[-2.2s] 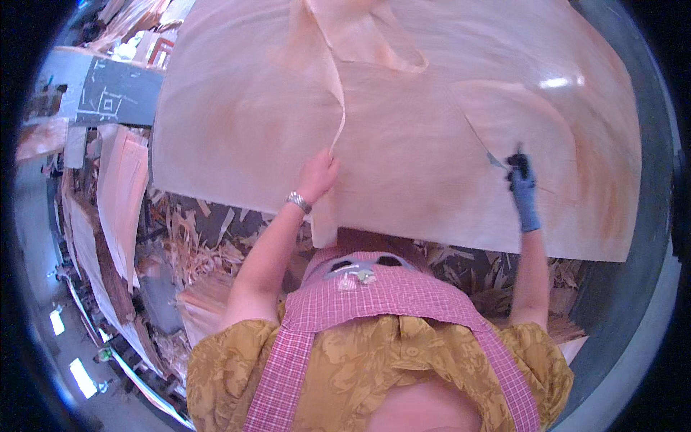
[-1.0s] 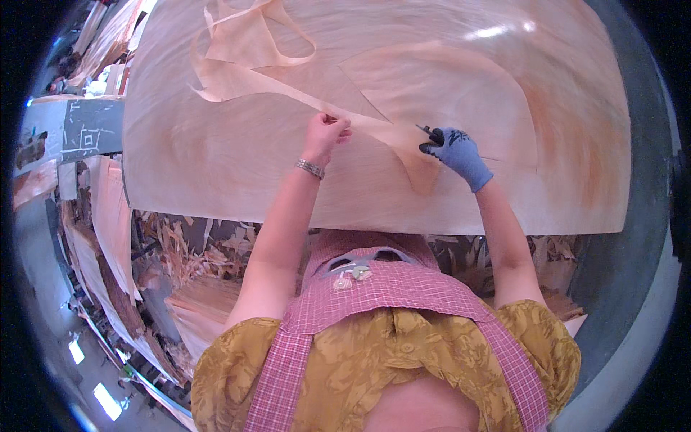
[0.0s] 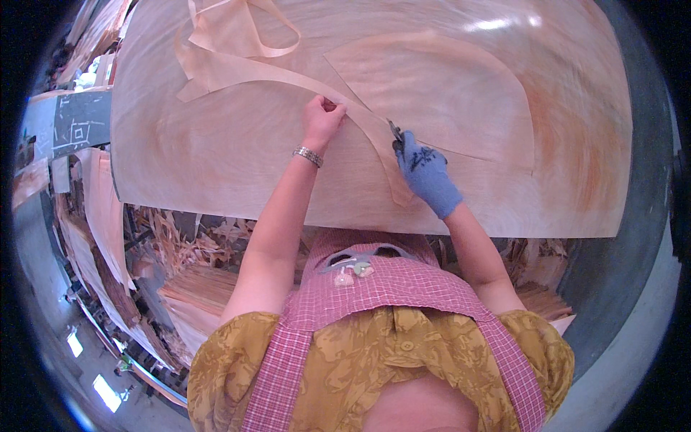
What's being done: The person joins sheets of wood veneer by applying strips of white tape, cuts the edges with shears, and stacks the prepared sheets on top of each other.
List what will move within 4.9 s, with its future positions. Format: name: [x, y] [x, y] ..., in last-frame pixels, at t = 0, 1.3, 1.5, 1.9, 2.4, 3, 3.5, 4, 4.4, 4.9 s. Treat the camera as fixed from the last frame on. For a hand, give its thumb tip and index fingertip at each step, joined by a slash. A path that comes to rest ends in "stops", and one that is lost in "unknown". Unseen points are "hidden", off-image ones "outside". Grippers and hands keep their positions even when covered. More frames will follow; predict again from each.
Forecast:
utility knife: [395, 132] [418, 127] [418, 128] [409, 138] [397, 123] [389, 133] [449, 152] [401, 118] [427, 154] [440, 180]
long irregular veneer offcut: [246, 67] [240, 67] [241, 68] [240, 68] [239, 67] [236, 68] [232, 69] [231, 71] [235, 69] [236, 69]
left hand: [345, 105]/[340, 106] [337, 112]/[335, 111] [337, 111]/[334, 111] [337, 111]/[335, 110] [343, 94]/[339, 96] [373, 115]/[366, 101] [386, 123]/[360, 97] [387, 128]/[359, 96] stops
right hand: [402, 149]/[408, 145] [431, 138]/[435, 133] [432, 139]/[435, 135] [407, 152]/[417, 144] [404, 138]/[412, 133] [398, 146]/[404, 140] [454, 161]/[454, 153] [417, 126]/[415, 119] [433, 167]/[439, 160] [440, 192]/[443, 186]

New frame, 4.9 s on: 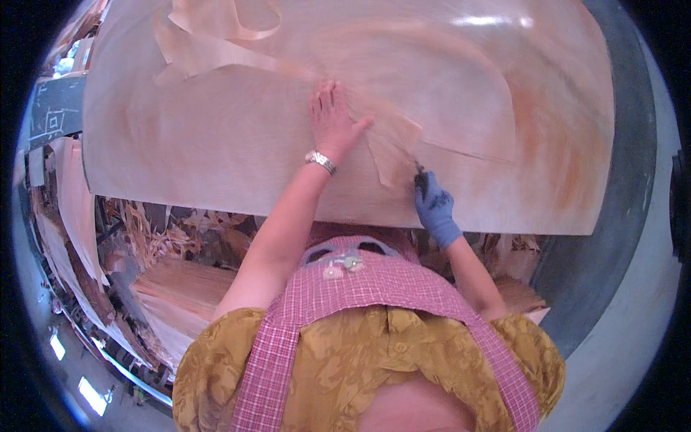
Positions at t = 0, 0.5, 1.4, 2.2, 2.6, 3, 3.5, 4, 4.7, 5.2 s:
utility knife: [420, 173] [399, 129] [421, 113] [398, 200] [198, 161] [68, 169] hidden [27, 172] [73, 176] [288, 222]
long irregular veneer offcut: [214, 50] [207, 47] [199, 16] stops
white tape strip: hidden hidden hidden hidden hidden hidden [36, 166] [27, 177] [78, 223] [234, 251]
left hand: [369, 119]/[341, 84] [316, 86]/[322, 71] [350, 143]/[369, 127] [302, 116]/[311, 99] unknown
right hand: [419, 184]/[423, 178] [399, 147]/[405, 142] [417, 130]/[416, 128] [385, 187]/[377, 197] [185, 153]/[191, 163] [68, 172]/[70, 172] unknown

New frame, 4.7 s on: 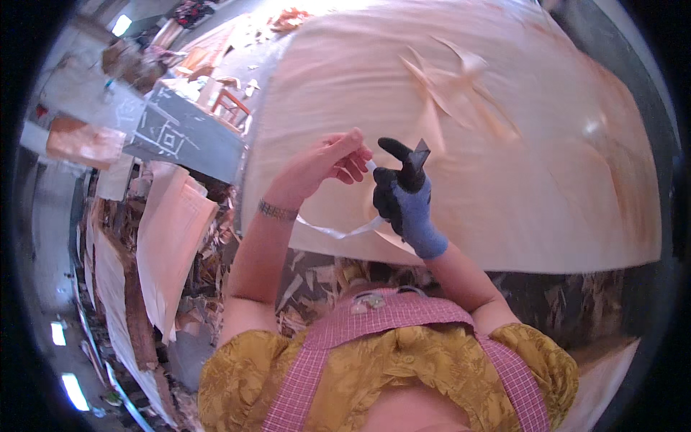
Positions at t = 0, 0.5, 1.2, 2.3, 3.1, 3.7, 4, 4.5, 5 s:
utility knife: [418, 158] [562, 241] [556, 247] [573, 239] [610, 219] [624, 221] [607, 172] [603, 174] [603, 177]
white tape strip: [356, 229] [528, 273] [535, 262] [557, 255] [600, 247] [612, 245] [599, 202] stops
left hand: [355, 136]/[364, 159] [550, 194]/[540, 193] [548, 197]/[551, 189] [562, 233]/[571, 222] [601, 233]/[608, 219] [609, 224]/[613, 213] [594, 180]/[598, 169] [593, 175]/[599, 163] [591, 175]/[594, 170]
right hand: [376, 174]/[383, 143] [550, 239]/[541, 237] [547, 245]/[541, 244] [566, 239]/[562, 242] [608, 223]/[608, 225] [621, 224]/[617, 223] [604, 175]/[601, 176] [599, 173]/[595, 176] [598, 178]/[596, 182]

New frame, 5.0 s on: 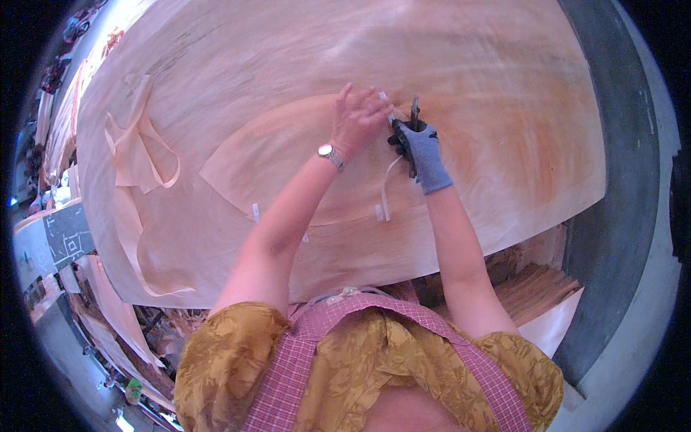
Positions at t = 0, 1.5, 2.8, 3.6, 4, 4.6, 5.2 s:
utility knife: [415, 112] [326, 80] [209, 280] [503, 166] [502, 127] [429, 64] [206, 175]
long irregular veneer offcut: [135, 162] [135, 162] [135, 162] [135, 162] [135, 162] [135, 162] [147, 189]
large veneer sheet: [313, 124] [313, 124] [313, 124] [254, 124] [246, 129] [224, 152] [220, 143]
white tape strip: [390, 168] [352, 133] [210, 299] [219, 296] [222, 327] [191, 306] [153, 305]
left hand: [380, 117]/[387, 106] [296, 129]/[290, 108] [236, 176]/[217, 157] [197, 215]/[176, 206] [203, 234]/[182, 225] [158, 227]/[135, 235] [128, 200]/[111, 194]
right hand: [396, 120]/[395, 127] [331, 91]/[335, 84] [216, 293]/[213, 278] [500, 173]/[507, 159] [500, 130]/[507, 119] [424, 67]/[425, 56] [207, 183]/[213, 174]

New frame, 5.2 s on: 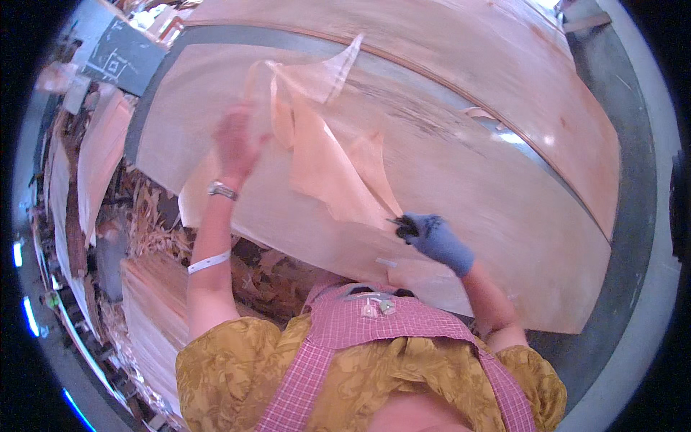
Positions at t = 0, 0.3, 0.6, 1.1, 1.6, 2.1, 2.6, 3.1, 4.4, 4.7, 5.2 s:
utility knife: [398, 222] [480, 206] [502, 169] [502, 124] [441, 128] [378, 104] [410, 139] [474, 139] [426, 109] [448, 121] [490, 161]
long irregular veneer offcut: [318, 162] [387, 177] [411, 144] [429, 114] [419, 106] [393, 95] [405, 107] [417, 115] [416, 117] [427, 117] [437, 120]
white tape strip: [209, 262] [265, 208] [280, 168] [310, 152] [314, 199] [324, 202] [328, 207] [328, 201] [330, 204] [351, 204] [349, 202]
left hand: [268, 136]/[255, 108] [364, 157]/[373, 145] [384, 114]/[378, 113] [401, 98]/[392, 96] [401, 119]/[395, 105] [370, 104]/[365, 88] [389, 111]/[364, 89] [390, 112]/[363, 88] [391, 117]/[377, 82] [425, 132]/[429, 103] [426, 131]/[430, 107]
right hand: [400, 232]/[403, 225] [478, 217]/[478, 212] [496, 179]/[498, 184] [500, 127]/[504, 123] [443, 137]/[446, 118] [387, 120]/[389, 111] [423, 151]/[424, 144] [482, 140]/[480, 139] [438, 114]/[437, 111] [461, 127]/[459, 124] [495, 168]/[498, 164]

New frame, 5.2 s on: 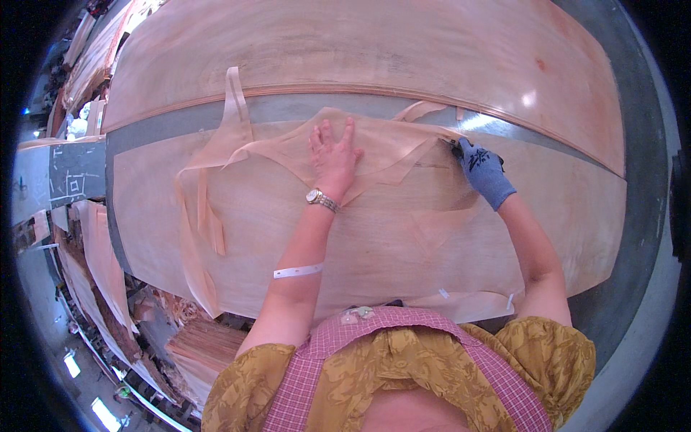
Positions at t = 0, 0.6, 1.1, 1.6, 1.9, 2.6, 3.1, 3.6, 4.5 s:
utility knife: [452, 146] [455, 214] [374, 153] [417, 117] [405, 118] [389, 162] [381, 152] [379, 176] [392, 128]
long irregular veneer offcut: [351, 151] [349, 160] [338, 159] [348, 154] [345, 156] [343, 157] [344, 154] [337, 155] [231, 220]
white tape strip: [298, 271] [300, 265] [303, 259] [305, 260] [306, 260] [306, 261] [306, 262] [307, 262] [230, 398]
left hand: [357, 150]/[350, 121] [354, 148]/[337, 106] [358, 148]/[344, 112] [359, 147]/[343, 123] [359, 146]/[339, 121] [361, 146]/[341, 123] [361, 147]/[341, 121] [363, 147]/[344, 118] [286, 280]/[277, 265]
right hand: [461, 153]/[464, 146] [461, 222]/[462, 215] [379, 162]/[382, 156] [411, 131]/[411, 129] [400, 140]/[404, 122] [402, 164]/[406, 146] [392, 155]/[396, 131] [380, 186]/[376, 163] [385, 138]/[392, 148]

